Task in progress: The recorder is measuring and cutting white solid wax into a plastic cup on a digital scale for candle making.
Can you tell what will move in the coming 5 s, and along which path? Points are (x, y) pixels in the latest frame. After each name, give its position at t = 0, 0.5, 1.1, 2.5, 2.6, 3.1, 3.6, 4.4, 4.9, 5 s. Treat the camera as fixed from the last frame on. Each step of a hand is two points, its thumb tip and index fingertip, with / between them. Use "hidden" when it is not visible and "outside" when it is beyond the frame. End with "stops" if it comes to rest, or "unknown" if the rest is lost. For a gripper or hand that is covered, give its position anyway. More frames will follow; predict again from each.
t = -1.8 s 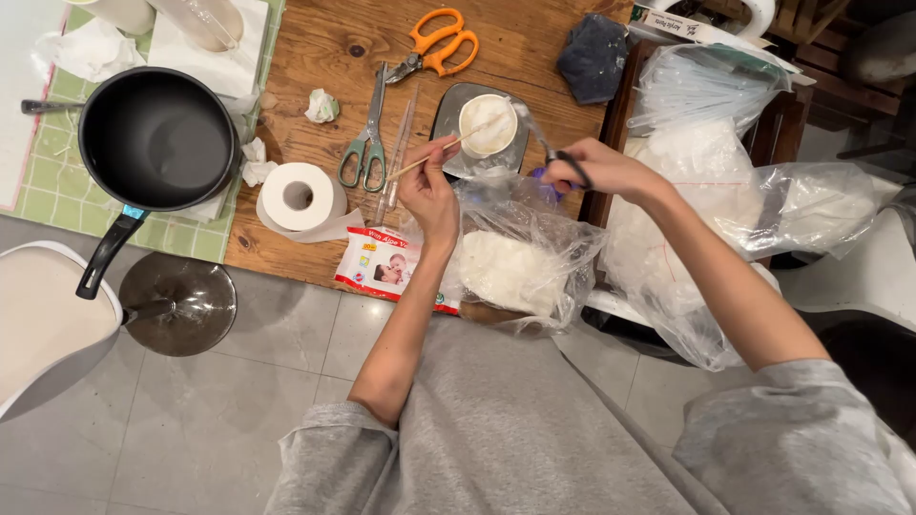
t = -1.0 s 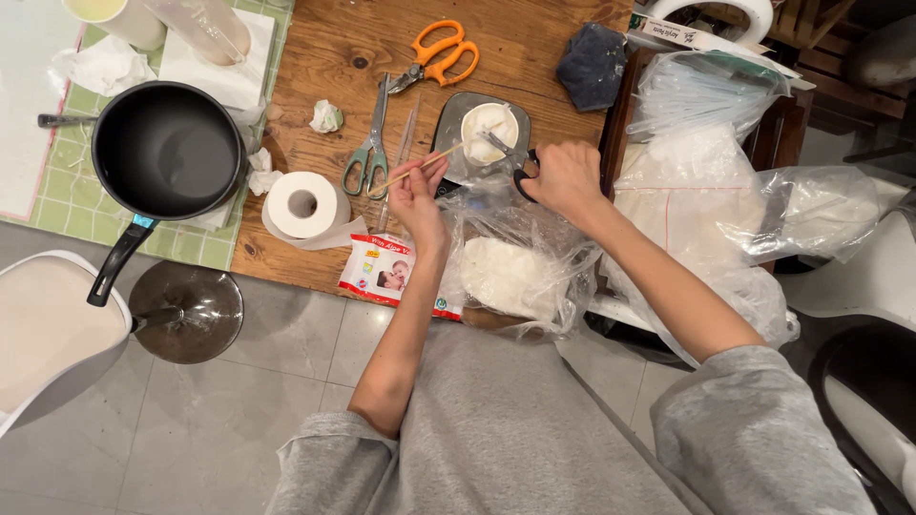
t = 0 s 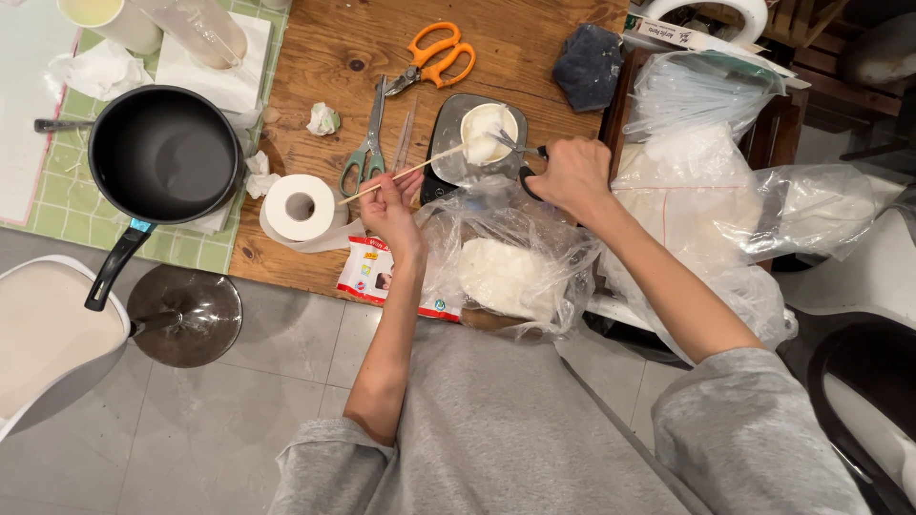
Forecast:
wooden stick: (408, 172) (411, 164) (414, 165) (474, 188) (471, 186) (443, 170) (422, 173) (446, 172) (455, 178) (454, 174)
left hand: (382, 176)/(389, 175) (385, 167)/(392, 167) (388, 168)/(392, 168) (457, 212)/(479, 194) (455, 207)/(476, 192) (428, 176)/(437, 164) (387, 178)/(403, 178) (428, 187)/(436, 177) (439, 190)/(447, 181) (438, 185)/(446, 176)
right hand: (537, 176)/(558, 167) (546, 158)/(556, 178) (542, 169)/(551, 192) (536, 168)/(552, 190) (537, 168)/(552, 191) (525, 167)/(531, 191) (527, 166)/(533, 191) (552, 161)/(544, 196) (550, 155)/(540, 191) (534, 163)/(533, 196)

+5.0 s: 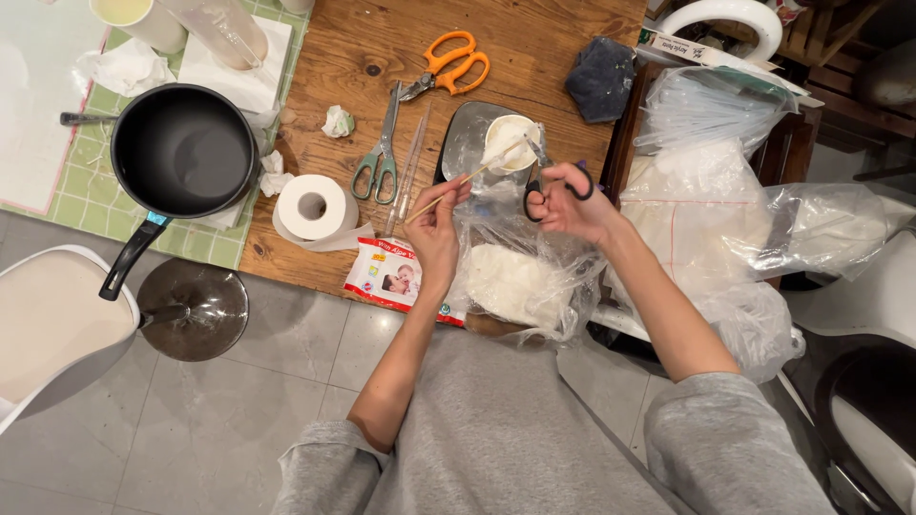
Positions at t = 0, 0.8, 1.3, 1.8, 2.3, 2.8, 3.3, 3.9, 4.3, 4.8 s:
wooden stick: (467, 179) (476, 187) (464, 177) (463, 172) (459, 174) (484, 170) (456, 179) (410, 182) (430, 166) (488, 134)
black-handled scissors: (545, 169) (552, 162) (553, 164) (552, 171) (525, 249) (509, 291) (505, 299) (507, 292) (540, 257) (530, 206)
clear plastic bag with white wax block: (520, 283) (520, 283) (520, 283) (520, 283) (513, 286) (507, 284) (503, 289) (501, 290) (506, 280) (512, 266)
left hand: (451, 189)/(459, 180) (463, 198)/(471, 186) (446, 187)/(454, 180) (432, 180)/(443, 182) (426, 181)/(438, 182) (463, 188)/(482, 178) (440, 188)/(448, 184) (375, 193)/(380, 186) (393, 175)/(401, 167) (454, 141)/(459, 134)
right hand: (547, 170)/(544, 203) (563, 185)/(586, 169) (567, 186)/(588, 168) (565, 195)/(583, 179) (512, 277)/(509, 238) (505, 307)/(507, 285) (501, 315)/(503, 293) (505, 305)/(506, 285) (518, 266)/(526, 257) (507, 206)/(526, 224)

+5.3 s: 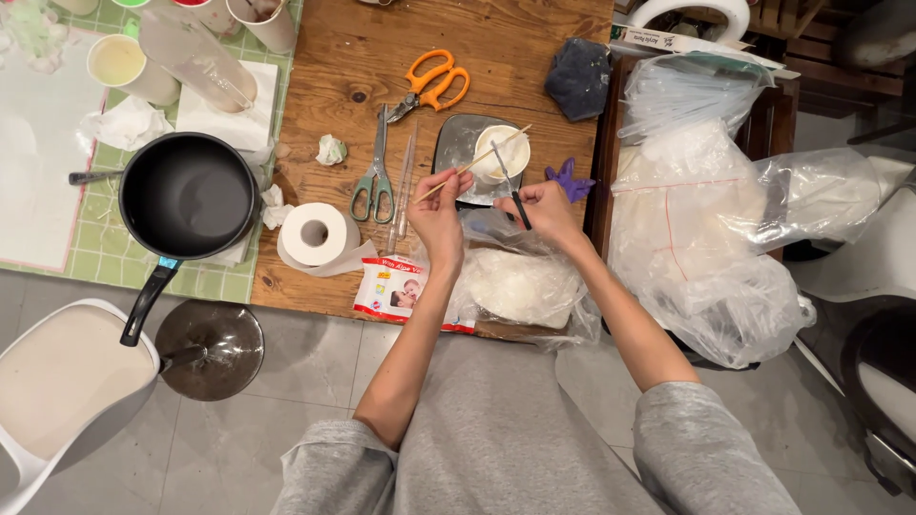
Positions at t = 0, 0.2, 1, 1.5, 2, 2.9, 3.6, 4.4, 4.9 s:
wooden stick: (474, 162) (471, 167) (467, 175) (475, 181) (477, 179) (448, 173) stops
black-handled scissors: (512, 190) (516, 191) (528, 184) (527, 183) (538, 182) (529, 182) (549, 198) (539, 204) (532, 193)
left hand: (452, 175)/(454, 171) (452, 177)/(454, 173) (455, 184)/(464, 178) (454, 202)/(475, 190) (449, 206)/(470, 196) (422, 185)/(424, 181) stops
right hand: (497, 202)/(515, 220) (500, 201)/(520, 223) (514, 196)/(533, 222) (515, 197)/(539, 221) (527, 194)/(548, 217) (535, 189)/(545, 212) (554, 203)/(564, 226) (545, 207)/(555, 232) (524, 209)/(544, 227)

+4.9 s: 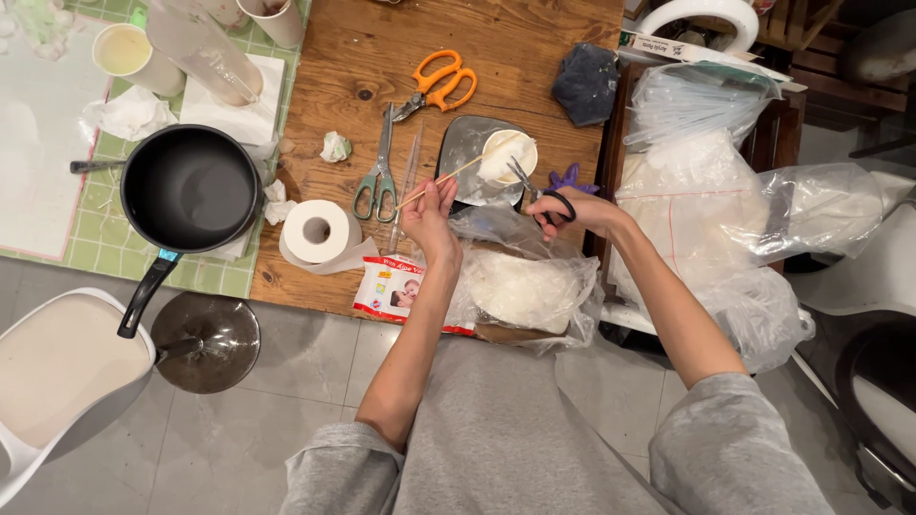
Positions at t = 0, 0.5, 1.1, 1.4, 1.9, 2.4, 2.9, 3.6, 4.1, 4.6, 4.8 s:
wooden stick: (454, 173) (453, 173) (453, 173) (456, 172) (459, 169) (461, 166) (458, 165) (460, 167) (460, 145) (433, 196) (443, 232)
black-handled scissors: (535, 192) (548, 202) (563, 157) (576, 161) (563, 155) (556, 160) (554, 168) (592, 170) (547, 145) (582, 202) (566, 266)
clear plastic bag with white wax block: (524, 288) (524, 288) (524, 288) (524, 288) (524, 288) (524, 288) (524, 288) (524, 288) (524, 288) (522, 271) (513, 265)
left hand: (427, 183)/(429, 178) (427, 184)/(429, 180) (427, 183)/(429, 177) (428, 182)/(431, 176) (432, 180)/(433, 176) (433, 180)/(434, 176) (433, 176)/(434, 173) (435, 177)/(437, 173) (449, 157)/(452, 149) (421, 190)/(422, 189) (432, 221)/(433, 224)
right hand: (528, 207)/(546, 226) (544, 213)/(562, 233) (559, 185)/(592, 150) (589, 150)/(557, 193) (605, 134)/(566, 183) (587, 137)/(554, 177) (591, 146)/(555, 190) (591, 171)/(577, 196) (517, 158)/(528, 154) (552, 213)/(564, 208) (546, 275)/(558, 252)

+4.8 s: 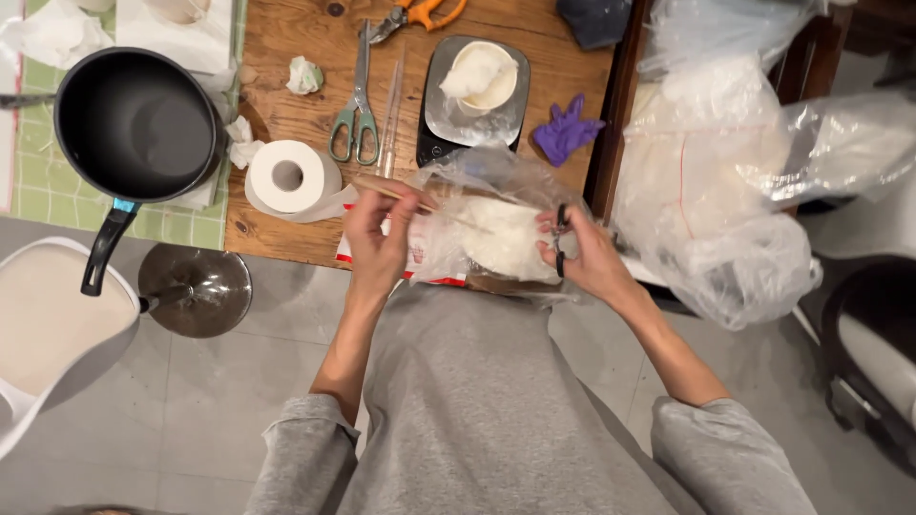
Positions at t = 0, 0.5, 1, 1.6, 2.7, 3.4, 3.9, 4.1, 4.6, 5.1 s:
wooden stick: (425, 206) (421, 215) (351, 214) (424, 215) (413, 208) (415, 213) (413, 206) stops
black-handled scissors: (558, 237) (593, 177) (495, 255) (484, 233) (477, 245) (498, 220) (502, 215) (499, 212) (488, 220) (484, 221)
clear plastic bag with white wax block: (504, 232) (501, 247) (476, 242) (464, 241) (474, 233) (477, 240) (472, 236) (470, 237) (460, 239) (452, 238)
left hand: (413, 195)/(414, 197) (424, 208)/(425, 207) (361, 211)/(362, 215) (412, 208)/(409, 206) (398, 196)/(397, 200) (400, 207)/(401, 208) (391, 199)/(397, 200) stops
right hand: (537, 247)/(550, 223) (567, 193)/(594, 182) (486, 291)/(531, 270) (488, 261)/(519, 242) (493, 247)/(495, 238) (493, 230)/(520, 227) (497, 225)/(516, 226) (495, 223)/(519, 228) (495, 231)/(519, 212) (492, 230)/(511, 214)

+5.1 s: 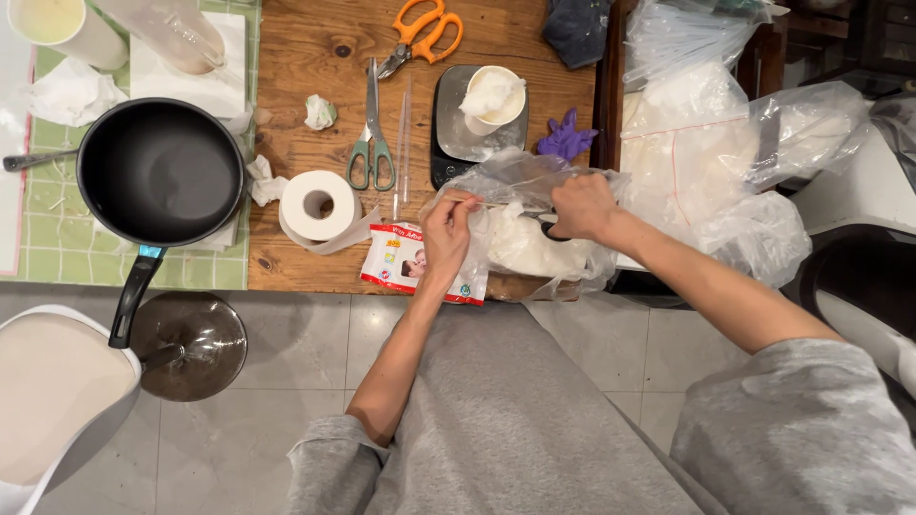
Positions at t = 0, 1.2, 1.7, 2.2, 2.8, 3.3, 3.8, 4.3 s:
wooden stick: (491, 205) (497, 137) (489, 132) (478, 128) (488, 134) (493, 133) (454, 168) (451, 193)
black-handled scissors: (545, 220) (550, 127) (555, 124) (554, 128) (580, 119) (560, 186) (581, 197) (591, 200)
left hand: (467, 199)/(475, 201) (482, 147)/(490, 140) (466, 157)/(481, 146) (464, 140)/(474, 129) (471, 149)/(480, 136) (474, 156)/(490, 145) (457, 165)/(468, 158) (426, 196)/(429, 192)
right hand: (555, 228)/(572, 211) (560, 146)/(588, 122) (567, 146)/(598, 120) (561, 147)/(588, 123) (571, 144)/(594, 135) (542, 205)/(540, 184) (563, 218)/(558, 200) (568, 221)/(564, 199)

